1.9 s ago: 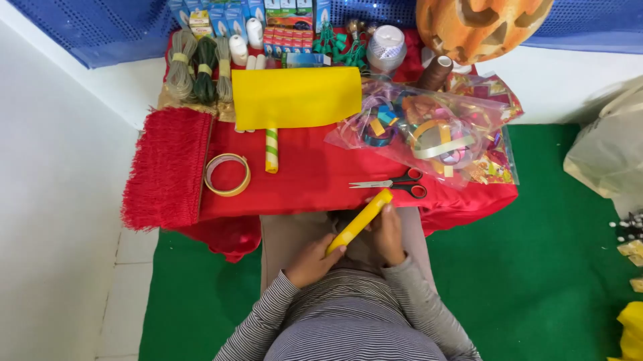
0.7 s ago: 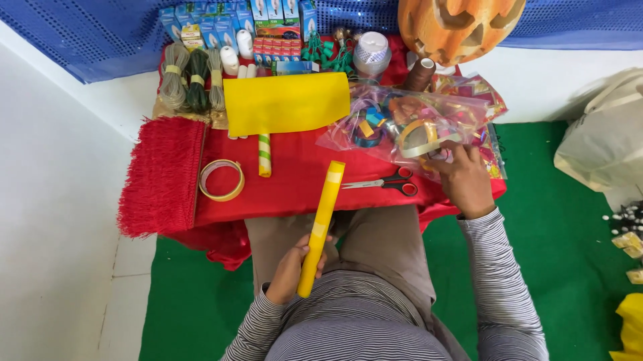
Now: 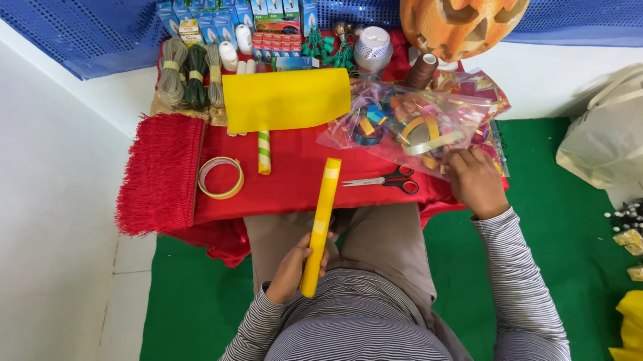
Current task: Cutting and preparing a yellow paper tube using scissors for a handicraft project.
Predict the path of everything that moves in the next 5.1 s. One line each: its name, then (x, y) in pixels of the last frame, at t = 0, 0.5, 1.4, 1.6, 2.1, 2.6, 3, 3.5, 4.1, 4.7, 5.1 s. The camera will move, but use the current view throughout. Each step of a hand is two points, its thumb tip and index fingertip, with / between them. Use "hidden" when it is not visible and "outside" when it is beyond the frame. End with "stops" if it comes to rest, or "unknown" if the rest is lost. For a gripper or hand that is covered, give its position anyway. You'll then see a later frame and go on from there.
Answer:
yellow paper tube: (320, 227) (320, 218) (307, 218) (311, 215) (339, 221) (371, 207) (362, 198) (351, 191) (354, 191) stops
small piece of masking tape: hidden (457, 191) (367, 224) (369, 223) (379, 204) (399, 195) (403, 199) (360, 249) (354, 250) stops
left hand: (310, 247)/(332, 236) (324, 241)/(332, 220) (333, 241)/(321, 215) (342, 247)/(319, 212) (355, 262)/(344, 226) (357, 259)/(366, 250) (353, 257)/(359, 242) (345, 253)/(346, 234) stops
right hand: (453, 168)/(448, 161) (461, 190)/(462, 185) (349, 256)/(375, 222) (352, 255)/(378, 222) (360, 237)/(385, 206) (371, 216)/(403, 197) (397, 214)/(412, 203) (364, 244)/(361, 240) (355, 249)/(359, 245) stops

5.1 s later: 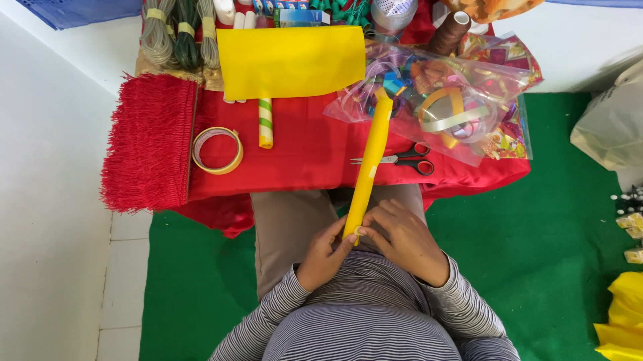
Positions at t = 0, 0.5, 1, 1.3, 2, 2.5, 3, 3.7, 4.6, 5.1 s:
yellow paper tube: (368, 169) (371, 172) (367, 170) (365, 169) (372, 172) (364, 168) (376, 175) (369, 198) (344, 242) (336, 241)
small piece of masking tape: (359, 232) (359, 233) hidden hidden hidden (350, 230) (358, 237) (374, 251) hidden hidden
left hand: (353, 235)/(355, 212) (354, 236)/(354, 214) (351, 235)/(352, 210) (348, 234)/(351, 210) (351, 237)/(356, 212) (344, 235)/(354, 216) (354, 241)/(360, 217) (336, 233)/(351, 220) (380, 275)/(378, 269) (360, 257)/(365, 248)
right hand: (362, 231)/(366, 228) (363, 232)/(367, 228) (360, 231)/(365, 225) (354, 231)/(364, 217) (353, 227)/(369, 217) (356, 226)/(361, 212) (372, 212)/(369, 193) (372, 216)/(357, 210) (361, 279)/(346, 237) (354, 244)/(346, 239)

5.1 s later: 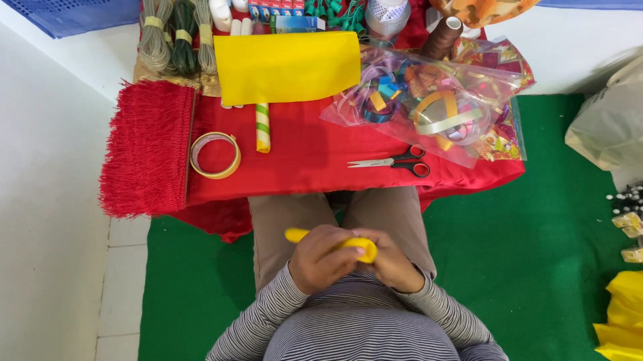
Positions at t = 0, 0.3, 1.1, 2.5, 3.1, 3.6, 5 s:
yellow paper tube: (334, 244) (345, 236) (341, 237) (339, 241) (338, 234) (330, 226) (341, 224)
left hand: (357, 259)/(361, 249) (347, 249)/(349, 234) (352, 248)/(355, 234) (363, 247)/(362, 227) (364, 240)/(363, 224) (355, 234)/(359, 224) (350, 235)/(342, 223)
right hand: (351, 246)/(343, 242) (374, 247)/(378, 239) (365, 243)/(370, 234) (376, 241)/(372, 231) (372, 232)/(376, 222) (375, 228)/(376, 214) (365, 240)/(363, 227)

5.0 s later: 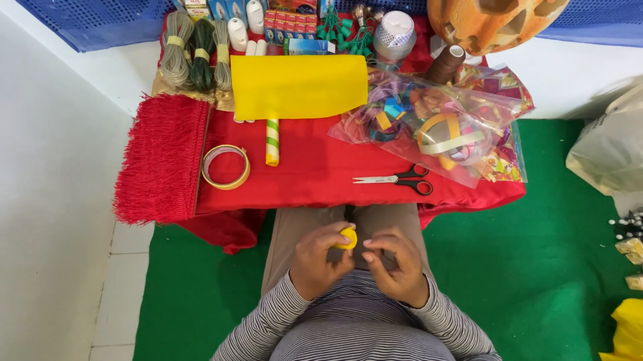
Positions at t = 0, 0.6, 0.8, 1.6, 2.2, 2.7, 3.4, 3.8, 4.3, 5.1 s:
yellow paper tube: (345, 239) (333, 192) (345, 187) (348, 189) (343, 198) (344, 201) (351, 200) stops
left hand: (354, 250)/(346, 238) (342, 204)/(328, 194) (357, 198)/(341, 189) (353, 201)/(343, 189) (350, 207)/(341, 201) (351, 208)/(346, 205) (360, 205)/(351, 202) (366, 210)/(355, 199) (371, 215)/(361, 205) (367, 223)/(354, 202)
right hand: (368, 255)/(367, 242) (402, 239)/(403, 231) (390, 224)/(391, 214) (358, 197)/(350, 189) (370, 201)/(359, 202) (366, 206)/(360, 205) (366, 212)/(361, 206) (363, 214)/(361, 208) (369, 219)/(368, 211) (363, 216)/(363, 215)

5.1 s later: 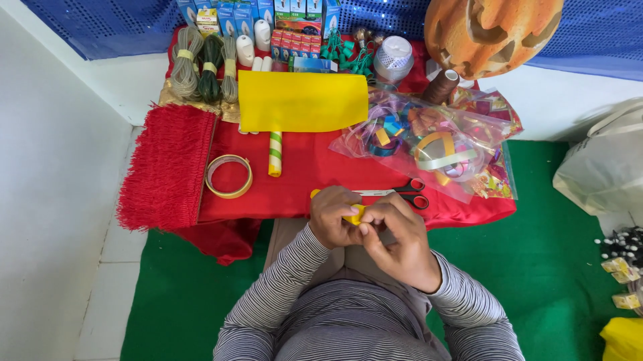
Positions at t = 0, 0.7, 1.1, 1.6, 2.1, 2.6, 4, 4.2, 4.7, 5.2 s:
yellow paper tube: (353, 213) (352, 209) (352, 216) (350, 221) (349, 218) (347, 210) (343, 188) (344, 186) (343, 190) (348, 194)
left hand: (367, 232)/(355, 212) (363, 220)/(359, 219) (359, 228)/(354, 219) (357, 236)/(353, 224) (365, 235)/(354, 224) (354, 225)/(346, 216) (349, 205)/(333, 193) (356, 204)/(338, 193) (361, 214)/(348, 200) (366, 215)/(352, 201)
right hand: (364, 224)/(364, 224) (362, 215)/(357, 198) (366, 204)/(357, 205) (364, 226)/(361, 216) (364, 226)/(361, 217) (363, 213)/(354, 204) (352, 210)/(347, 203) (357, 200)/(353, 198) (359, 202)/(353, 195) (378, 197)/(372, 187)

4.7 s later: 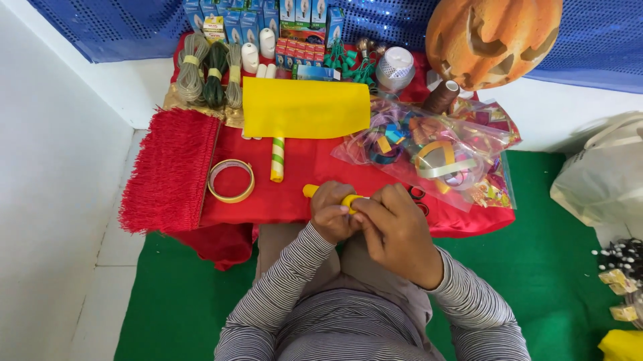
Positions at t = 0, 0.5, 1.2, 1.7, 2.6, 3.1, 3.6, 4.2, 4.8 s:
yellow paper tube: (344, 200) (348, 204) (346, 213) (343, 210) (310, 186) (311, 195) (340, 206) (317, 198) (320, 178)
small piece of masking tape: hidden hidden hidden hidden hidden (261, 164) (284, 175) (272, 163) hidden
left hand: (361, 223)/(348, 209) (365, 224)/(352, 210) (355, 234)/(354, 232) (356, 231)/(356, 229) (309, 192)/(303, 170) (249, 171)/(246, 162) (278, 178)/(283, 170) (281, 184)/(299, 168) (298, 155)/(315, 149)
right hand: (360, 212)/(353, 204) (378, 207)/(372, 197) (361, 221)/(356, 210) (358, 220)/(355, 215) (385, 201)/(377, 188) (342, 268)/(337, 245) (384, 238)/(398, 219) (353, 241)/(366, 219) (369, 88)/(367, 76)

